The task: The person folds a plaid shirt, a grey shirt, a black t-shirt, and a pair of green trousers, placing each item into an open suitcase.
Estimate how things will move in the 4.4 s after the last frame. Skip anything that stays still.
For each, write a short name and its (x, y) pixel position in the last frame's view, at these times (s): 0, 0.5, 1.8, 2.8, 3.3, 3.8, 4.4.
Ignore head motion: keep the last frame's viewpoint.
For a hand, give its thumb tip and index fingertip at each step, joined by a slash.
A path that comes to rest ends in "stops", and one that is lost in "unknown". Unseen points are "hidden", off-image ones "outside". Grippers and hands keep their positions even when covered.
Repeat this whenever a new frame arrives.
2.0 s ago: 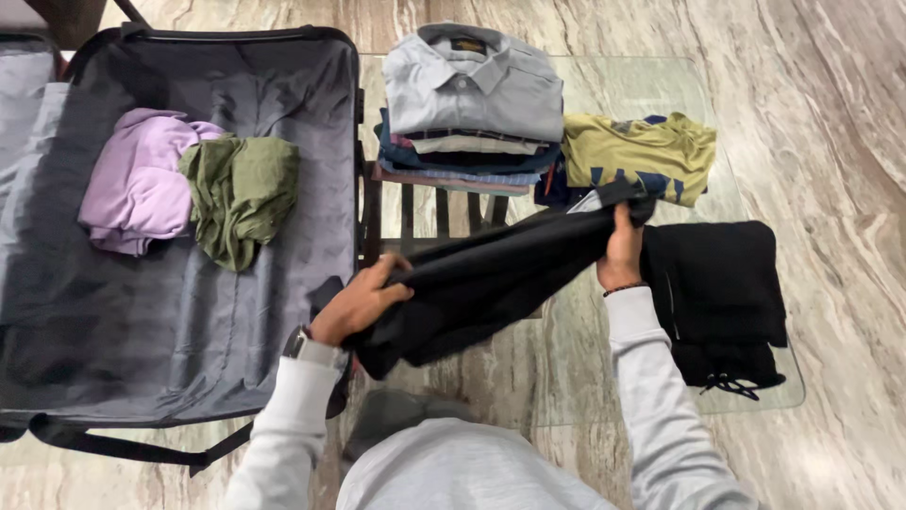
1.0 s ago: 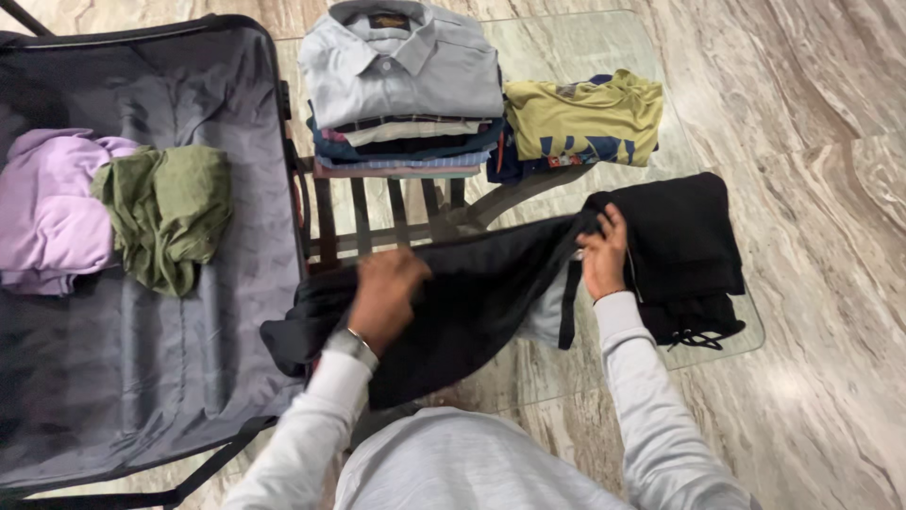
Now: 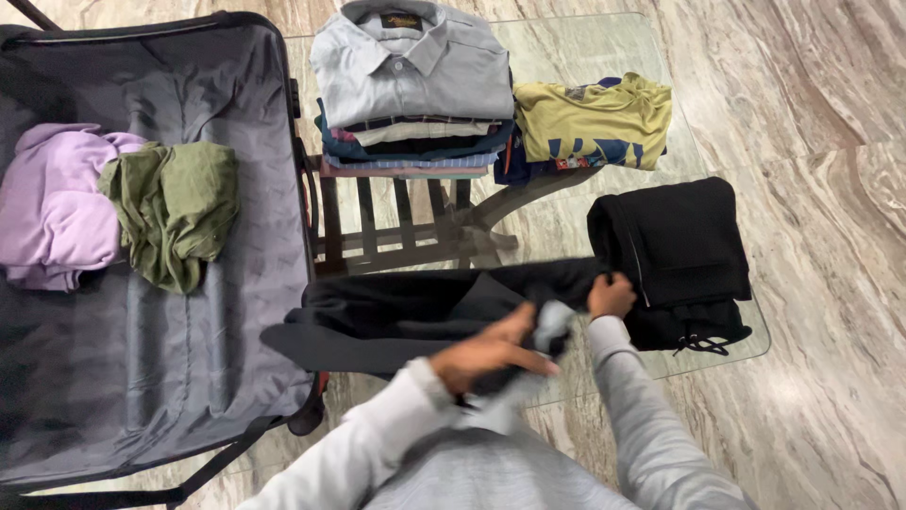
black t-shirt with grey sleeves: (432, 315) (568, 303) (469, 294) (469, 314) (484, 316) (467, 324) (453, 314)
left hand: (552, 369)/(538, 299) (550, 267)/(528, 264) (444, 369)/(422, 374) (365, 360)/(356, 345) (430, 327)/(444, 310) (405, 307)/(394, 260) (402, 341)/(368, 269)
right hand: (603, 274)/(609, 275) (689, 226)/(682, 218) (558, 324)/(578, 292) (577, 350)/(593, 292) (557, 301)/(559, 282) (517, 242)/(517, 245) (516, 294)/(524, 265)

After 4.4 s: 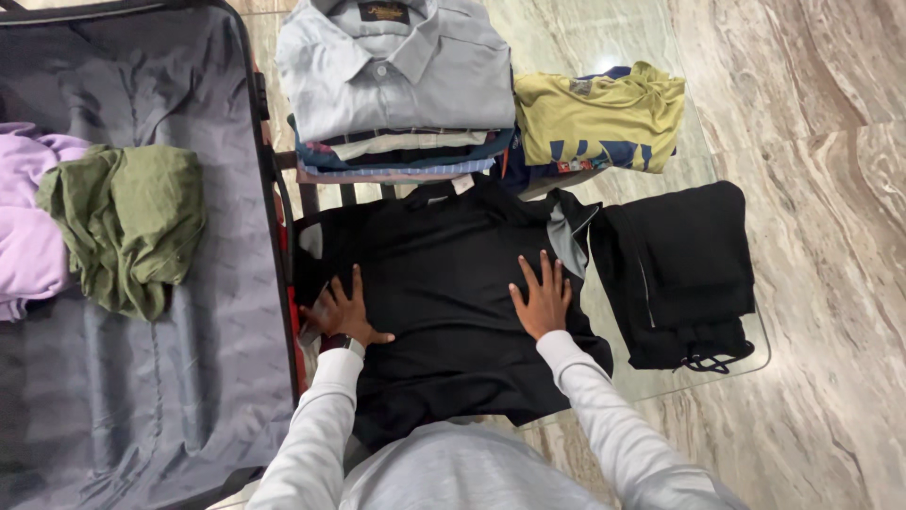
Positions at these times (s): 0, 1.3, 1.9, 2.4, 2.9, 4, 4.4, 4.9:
black t-shirt with grey sleeves: (446, 312) (481, 308) (461, 323) (452, 327) (447, 329) (506, 267) (461, 333) (462, 334)
left hand: (392, 341)/(352, 266) (379, 340)/(379, 325) (402, 306)/(412, 285) (348, 285)/(353, 258) (338, 293)/(341, 270) (295, 305)/(320, 303) (348, 431)/(358, 428) (372, 299)/(375, 259)
right hand: (512, 289)/(520, 258) (507, 345)/(553, 314) (540, 305)/(537, 297) (564, 298)/(560, 274) (562, 270)/(556, 258) (764, 265)/(754, 260) (598, 372)/(607, 383) (552, 284)/(552, 263)

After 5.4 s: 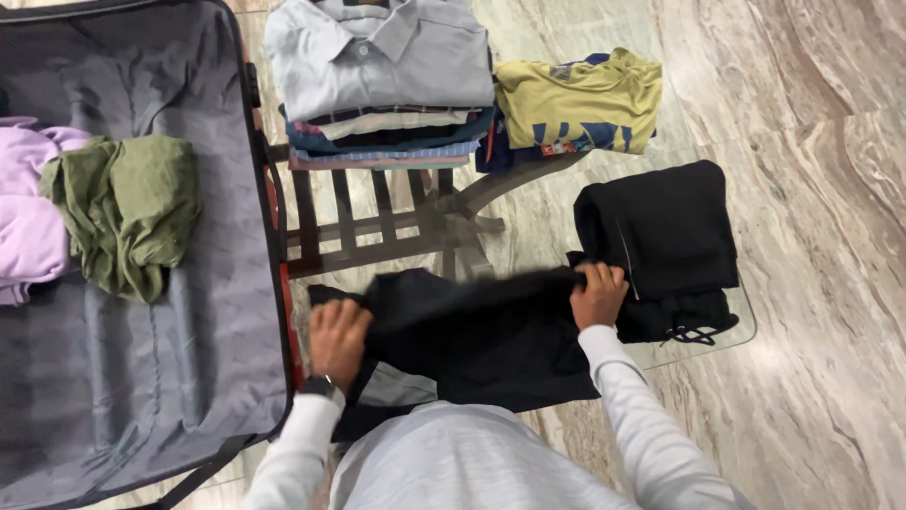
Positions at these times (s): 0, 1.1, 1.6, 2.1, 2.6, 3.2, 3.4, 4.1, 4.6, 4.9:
black t-shirt with grey sleeves: (467, 337) (456, 313) (449, 323) (448, 320) (450, 318) (458, 337) (464, 343) (460, 342) stops
left hand: (356, 329)/(365, 314) (328, 243)/(310, 230) (356, 314)/(335, 311) (340, 305)/(329, 297) (323, 296)/(326, 288) (361, 384)/(346, 335) (349, 368)/(357, 331) (372, 341)/(378, 327) (385, 354)/(330, 303) (377, 345)/(337, 295)
right hand: (578, 285)/(573, 275) (546, 239)/(550, 231) (538, 294)/(554, 273) (550, 274)/(554, 254) (532, 241)/(537, 218) (585, 286)/(586, 274) (592, 296)/(583, 276) (546, 284)/(551, 281) (538, 286)/(551, 263) (540, 274)/(544, 249)

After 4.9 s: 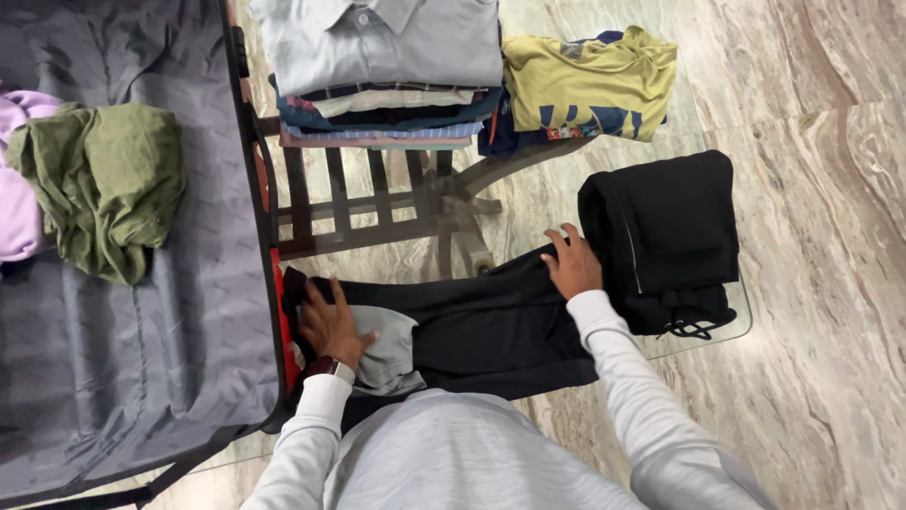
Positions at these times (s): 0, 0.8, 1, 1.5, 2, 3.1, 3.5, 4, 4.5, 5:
black t-shirt with grey sleeves: (453, 333) (452, 313) (451, 316) (453, 303) (452, 288) (461, 281) (453, 285) stops
left hand: (373, 330)/(332, 279) (329, 288)/(329, 256) (353, 307)/(343, 285) (383, 302)/(341, 254) (366, 282)/(360, 261) (369, 320)/(376, 294) (403, 414)/(397, 350) (377, 406)/(402, 370) stops
right hand: (541, 263)/(546, 237) (568, 230)/(566, 228) (523, 267)/(541, 250) (537, 248)/(565, 219) (550, 248)/(563, 222) (474, 324)/(473, 301) (561, 308)/(571, 296) (608, 318)/(611, 307) (624, 282)/(637, 258) (632, 296)/(645, 301)

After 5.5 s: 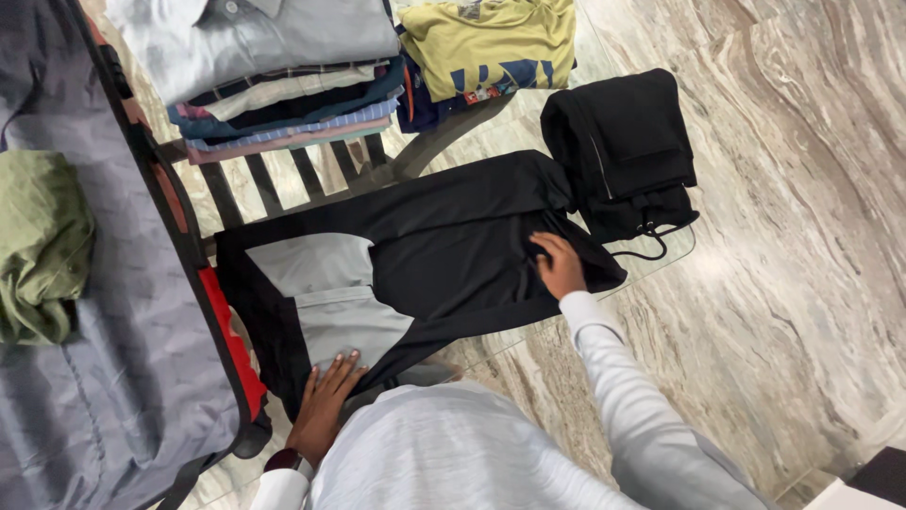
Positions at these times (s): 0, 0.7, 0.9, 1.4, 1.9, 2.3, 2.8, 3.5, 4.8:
left hand: (341, 410)/(366, 366) (325, 420)/(353, 373) (328, 423)/(350, 378) (317, 383)/(285, 359) (310, 390)/(291, 359) (312, 399)/(320, 372) (319, 329)/(311, 295) (304, 332)/(286, 304) (331, 411)/(335, 350)
right hand: (543, 257)/(537, 235) (549, 221)/(572, 202) (569, 234)/(581, 211) (592, 314)/(588, 292) (619, 248)/(630, 236) (604, 248)/(623, 239) (600, 263)/(618, 249) (599, 258)/(631, 245) (552, 221)/(581, 201)

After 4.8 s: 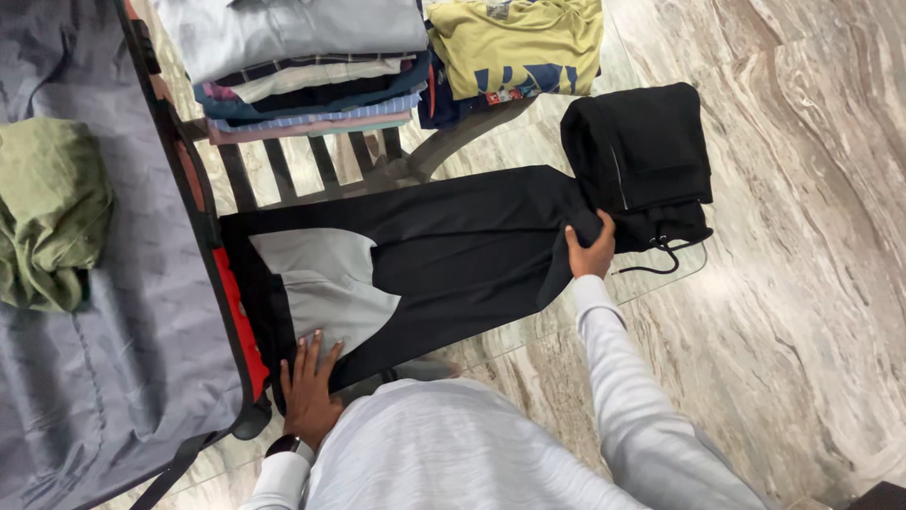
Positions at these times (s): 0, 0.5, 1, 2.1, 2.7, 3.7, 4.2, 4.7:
black t-shirt with grey sleeves: (411, 269) (411, 275) (345, 288) (409, 282) stops
left hand: (332, 399)/(341, 339) (336, 366)/(331, 336) (280, 321)/(261, 311) (340, 252)/(340, 240) (340, 253)/(340, 218) (300, 210)/(289, 203) (313, 220)/(305, 226) (388, 294)/(374, 240)
right hand: (568, 229)/(599, 212) (569, 203)/(580, 186) (334, 353)/(320, 322) (486, 308)/(471, 263) (484, 308)/(469, 263) (486, 307)/(471, 262) (485, 308)/(469, 264) (415, 266)/(417, 224)

